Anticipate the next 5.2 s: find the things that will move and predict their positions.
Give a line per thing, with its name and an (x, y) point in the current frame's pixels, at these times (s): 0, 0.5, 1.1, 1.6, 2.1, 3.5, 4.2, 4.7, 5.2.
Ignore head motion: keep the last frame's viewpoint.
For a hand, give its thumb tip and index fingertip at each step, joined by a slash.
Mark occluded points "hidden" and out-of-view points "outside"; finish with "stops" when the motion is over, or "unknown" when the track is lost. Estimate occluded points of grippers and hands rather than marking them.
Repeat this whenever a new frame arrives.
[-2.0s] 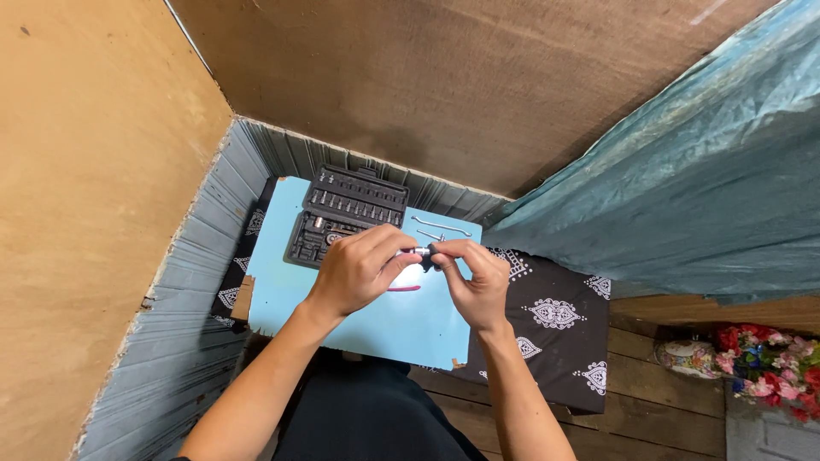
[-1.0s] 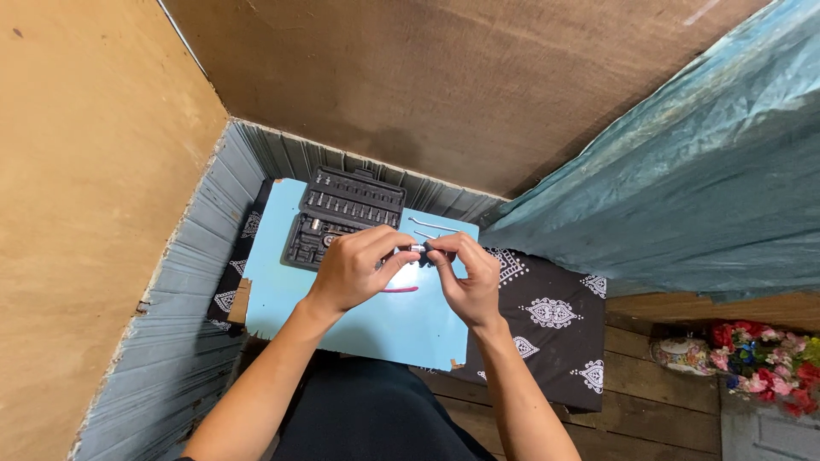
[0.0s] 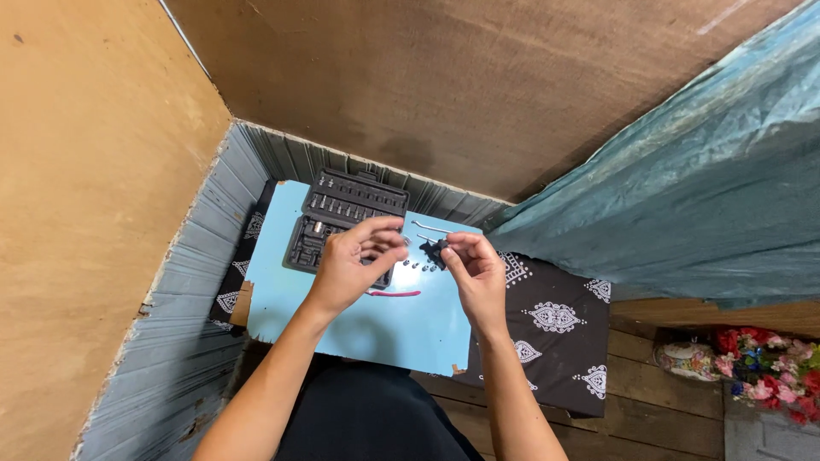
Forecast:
silver socket bit: (400, 242) (414, 255) (412, 257) (416, 260) (422, 258) stops
small black cloth: (434, 252) (426, 264) (421, 257) (420, 270) (426, 265) (426, 249) (425, 245) (435, 242) (429, 245)
left hand: (402, 253)/(401, 226) (399, 258)/(406, 248) (398, 255)/(402, 250) (392, 266)/(407, 258) (396, 265)/(412, 259) (408, 256)/(409, 246) (403, 257)/(406, 249) (417, 260)/(415, 245) (412, 259)/(414, 247)
right hand: (446, 251)/(448, 240) (425, 263)/(425, 253) (425, 263)/(426, 252) (432, 262)/(430, 258) (433, 263)/(435, 256) (431, 263)/(435, 258) (431, 262)/(438, 263) (441, 254)/(455, 260) (439, 256)/(454, 270)

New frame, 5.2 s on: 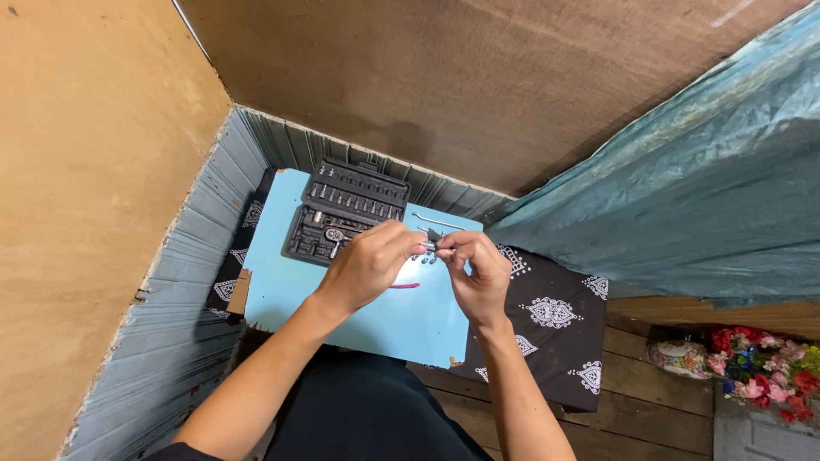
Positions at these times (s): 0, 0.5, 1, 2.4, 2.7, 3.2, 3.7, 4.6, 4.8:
small black cloth: (434, 238) (433, 239) (441, 243) (429, 249) (427, 250) (427, 253) stops
right hand: (444, 250)/(460, 264) (443, 248)/(462, 266) (451, 253)/(470, 266) (433, 255)/(433, 245) (427, 260)/(426, 246) (430, 258)/(427, 251) (434, 256)/(433, 244) (435, 252)/(437, 248) (433, 254)/(435, 251)

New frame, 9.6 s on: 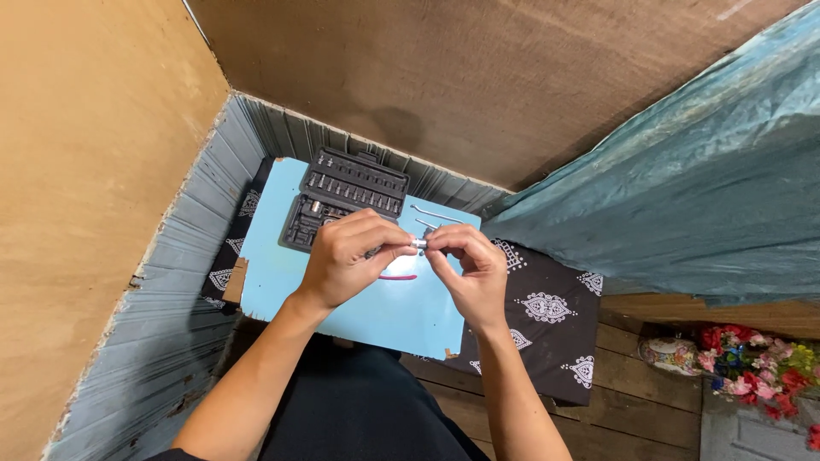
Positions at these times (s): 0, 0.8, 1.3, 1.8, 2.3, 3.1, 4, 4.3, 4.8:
silver socket bit: (419, 243) (418, 243) (420, 231) (417, 239) (421, 241) (413, 238) (347, 227) (338, 230) (336, 230)
small black cloth: (428, 238) (427, 252) (434, 236) (423, 243) (431, 246) (427, 243) (375, 251) (365, 253) hidden
left hand: (409, 251)/(408, 242) (409, 249)/(405, 243) (414, 238)/(408, 230) (405, 245)/(405, 239) (417, 246)/(411, 239) (407, 245)/(408, 232) (339, 226)/(340, 217) (328, 231)/(330, 224) (326, 230)/(328, 224)
right hand: (427, 254)/(430, 244) (430, 248)/(428, 242) (427, 247)/(430, 228) (427, 244)/(426, 236) (431, 245)/(436, 240) (424, 243)/(430, 239) (371, 253)/(371, 245) (360, 254)/(362, 247) (350, 253)/(348, 244)

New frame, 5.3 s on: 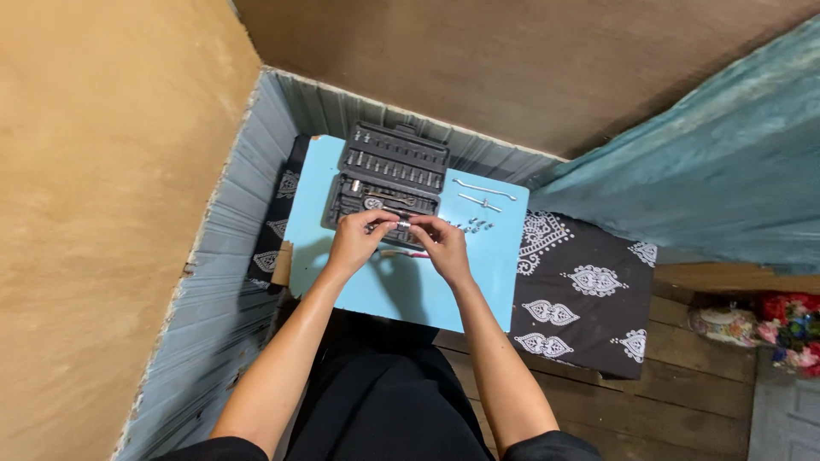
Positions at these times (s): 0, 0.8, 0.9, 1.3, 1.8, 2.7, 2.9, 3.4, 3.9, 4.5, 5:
silver socket bit: (404, 223) (445, 238) (449, 235) (454, 228) (434, 221) (371, 179) (376, 174) (376, 154) (374, 149) stops
left hand: (393, 223)/(394, 217) (438, 233)/(439, 226) (440, 230)/(443, 222) (438, 226)/(449, 216) (414, 219)/(427, 208) (351, 174)/(367, 162) (345, 165)/(359, 151) (345, 149)/(350, 137) (347, 156)/(353, 140) (349, 160)/(352, 147) (357, 165)/(356, 149)
right hand: (413, 229)/(411, 221) (451, 250)/(453, 234) (454, 247)/(455, 232) (460, 240)/(459, 227) (438, 230)/(437, 216) (369, 187)/(373, 177) (372, 180)/(377, 172) (374, 156)/(380, 151) (373, 148)/(377, 147) (372, 157)/(372, 148) (377, 178)/(376, 160)

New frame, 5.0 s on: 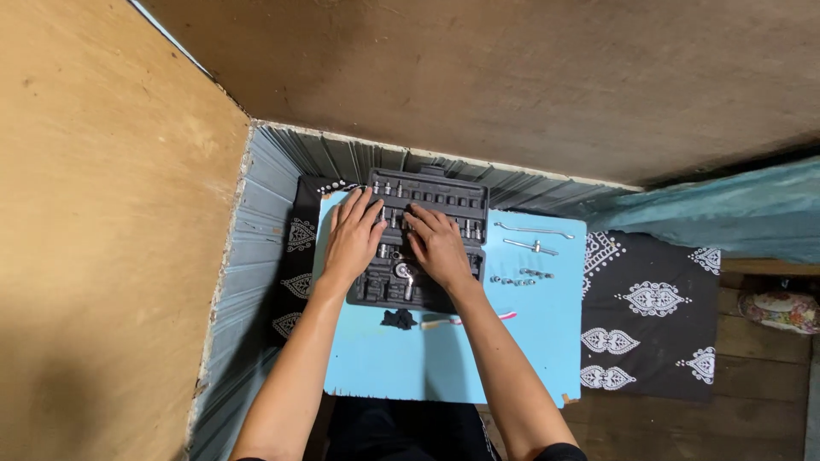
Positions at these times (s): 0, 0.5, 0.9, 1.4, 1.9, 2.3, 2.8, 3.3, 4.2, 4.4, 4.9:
pink and white toothbrush: (459, 321) (459, 321) (459, 321) (459, 321) (459, 321) (459, 321) (459, 321) (474, 323) (634, 318) (652, 350) (647, 364)
silver socket bit: hidden hidden hidden hidden (535, 281) (552, 324) (538, 331) (508, 341) (644, 378) (646, 373) (642, 372)
left hand: (384, 223)/(380, 201) (427, 265)/(430, 251) (501, 295)/(505, 282) (523, 281)/(530, 270) (537, 305)/(536, 283) (562, 342)/(556, 325) (542, 350)/(540, 335) (508, 349)/(503, 334) (638, 390)/(632, 379) (642, 383)/(634, 371) (636, 383)/(628, 373)
right hand: (411, 237)/(407, 215) (493, 283)/(489, 272) (552, 298)/(552, 289) (543, 289)/(544, 282) (546, 280)/(544, 277) (557, 317)/(551, 316) (555, 321)/(543, 321) (487, 336)/(481, 326) (639, 349)/(631, 334) (665, 371)/(640, 356) (661, 379)/(641, 362)

